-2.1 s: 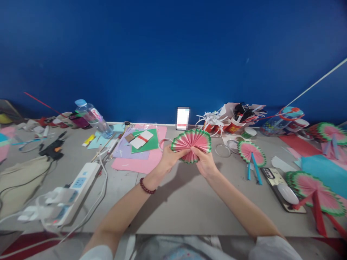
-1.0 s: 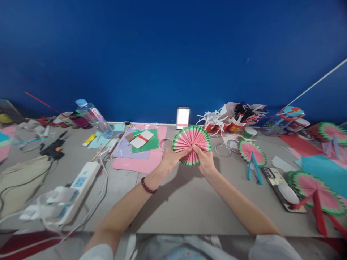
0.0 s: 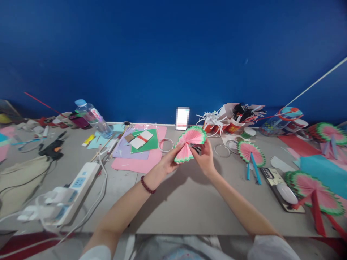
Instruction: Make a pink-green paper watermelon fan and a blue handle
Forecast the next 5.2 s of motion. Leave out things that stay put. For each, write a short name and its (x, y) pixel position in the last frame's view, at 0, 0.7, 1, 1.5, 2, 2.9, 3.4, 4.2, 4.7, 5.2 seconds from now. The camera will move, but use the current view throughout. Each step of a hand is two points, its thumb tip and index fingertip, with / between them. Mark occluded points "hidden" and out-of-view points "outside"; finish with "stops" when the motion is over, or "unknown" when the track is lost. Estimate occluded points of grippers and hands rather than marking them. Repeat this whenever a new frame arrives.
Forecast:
right hand: (190, 147)/(196, 138) (198, 143)/(203, 131) (195, 143)/(202, 128) (193, 145)/(202, 127) (194, 146)/(203, 127) (196, 147)/(203, 128) (196, 146)/(194, 142) (195, 148)/(192, 147) (196, 146)/(197, 139) (196, 147)/(196, 140)

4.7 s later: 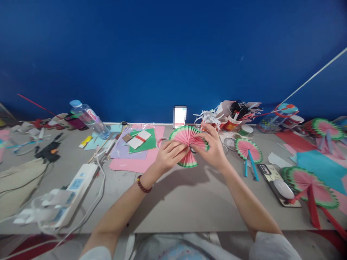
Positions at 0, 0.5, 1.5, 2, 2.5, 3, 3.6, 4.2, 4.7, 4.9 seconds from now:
pink-green pleated paper fan without handle: (189, 146) (190, 147) (189, 149) (185, 141) (185, 139) (182, 139) (177, 137) (178, 138) (181, 139) (181, 140)
left hand: (183, 154)/(190, 153) (186, 157)/(189, 158) (185, 157)/(191, 157) (178, 147)/(183, 139) (174, 137)/(175, 137) (177, 140)/(175, 138) (174, 138)/(173, 134) (175, 138)/(173, 135) (176, 139)/(175, 137) (177, 140)/(176, 137)
right hand: (193, 145)/(194, 138) (192, 145)/(193, 138) (194, 143)/(192, 141) (196, 139)/(200, 129) (196, 139)/(201, 128) (196, 138)/(200, 131) (194, 145)/(186, 142) (195, 145)/(189, 143) (196, 143)/(197, 143) (197, 142)/(201, 140)

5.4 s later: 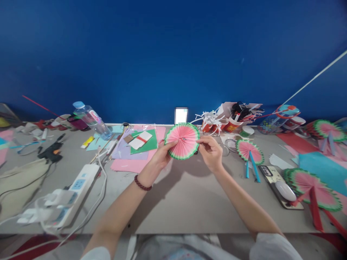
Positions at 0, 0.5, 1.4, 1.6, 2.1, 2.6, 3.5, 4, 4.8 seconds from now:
pink-green pleated paper fan without handle: (182, 141) (182, 140) (181, 140) (181, 139) (183, 139) (178, 141) (175, 138) (185, 145) (185, 145)
black-handled scissors: (195, 149) (195, 149) (195, 149) (195, 149) (195, 149) (195, 149) (197, 145) (201, 146) (201, 145)
left hand: (178, 141)/(176, 137) (178, 141)/(175, 137) (177, 140)/(175, 136) (176, 140)/(175, 136) (180, 144)/(175, 136) (175, 143)/(171, 136) (172, 141)/(168, 139) (168, 145)/(169, 141) (152, 145)/(153, 147)
right hand: (200, 144)/(197, 143) (200, 141)/(202, 138) (200, 141)/(206, 139) (201, 141)/(209, 140) (203, 138)/(210, 136) (198, 143)/(198, 134) (200, 149)/(198, 144) (204, 148)/(203, 146) (202, 147)/(203, 145)

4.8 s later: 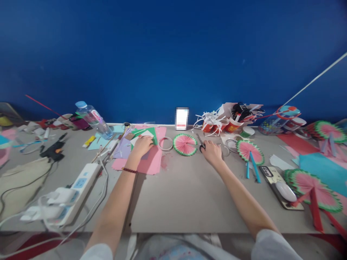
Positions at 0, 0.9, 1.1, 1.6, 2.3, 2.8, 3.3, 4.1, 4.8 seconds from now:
clear packet of colored paper: (144, 136) (146, 139) (146, 140) (145, 125) (175, 132) (189, 145) (183, 145) (176, 140) (178, 145)
left hand: (153, 145)/(154, 147) (137, 132)/(140, 129) (140, 135)/(144, 134) (137, 125)/(130, 117) (159, 136)/(156, 133) (172, 145)/(175, 151) unknown
right hand: (203, 147)/(204, 145) (200, 146)/(199, 143) (200, 146)/(198, 144) (200, 146)/(198, 143) (195, 134)/(193, 133) (201, 134)/(197, 136) (203, 134)/(198, 137) (194, 136)/(191, 135) (186, 141)/(186, 141)

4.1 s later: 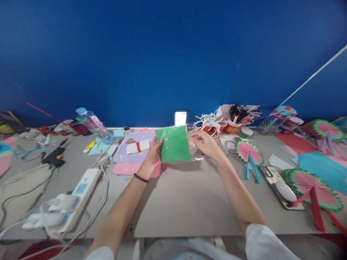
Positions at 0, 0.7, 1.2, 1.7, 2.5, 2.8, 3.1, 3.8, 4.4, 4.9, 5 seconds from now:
clear packet of colored paper: (174, 144) (176, 149) (177, 151) (173, 147) (182, 159) (182, 160) (181, 161) (181, 161) (182, 155) stops
left hand: (163, 140)/(163, 133) (168, 141)/(170, 135) (171, 142)/(175, 138) unknown
right hand: (192, 139)/(189, 138) (184, 145)/(185, 144) (183, 146)/(183, 146) (188, 146)/(185, 147) (186, 153)/(185, 160) (186, 154)/(186, 161) (183, 154)/(182, 160) (183, 153)/(182, 158) (188, 152)/(182, 145) (183, 154)/(180, 157) (183, 154)/(181, 159)

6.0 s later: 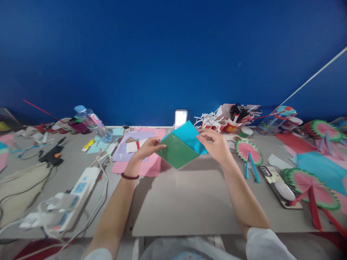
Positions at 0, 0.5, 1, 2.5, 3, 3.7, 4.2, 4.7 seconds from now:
clear packet of colored paper: (176, 150) (154, 136) (146, 141) stops
blue paper sheet: (191, 136) (210, 129) (190, 143) (174, 165) (181, 163) (178, 151) (175, 157) (175, 161)
left hand: (167, 146)/(162, 147) (144, 133)/(142, 132) (139, 133)/(133, 127) (184, 161)/(190, 159) (186, 163)/(186, 151) (182, 148)/(180, 143) (182, 147)/(179, 147) (182, 148)/(180, 146)
right hand: (198, 136)/(197, 139) (228, 122)/(228, 121) (202, 133)/(200, 131) (195, 154)/(190, 157) (192, 145)/(186, 144) (188, 143)/(187, 142) (183, 148)/(184, 148) (185, 146)/(182, 141)

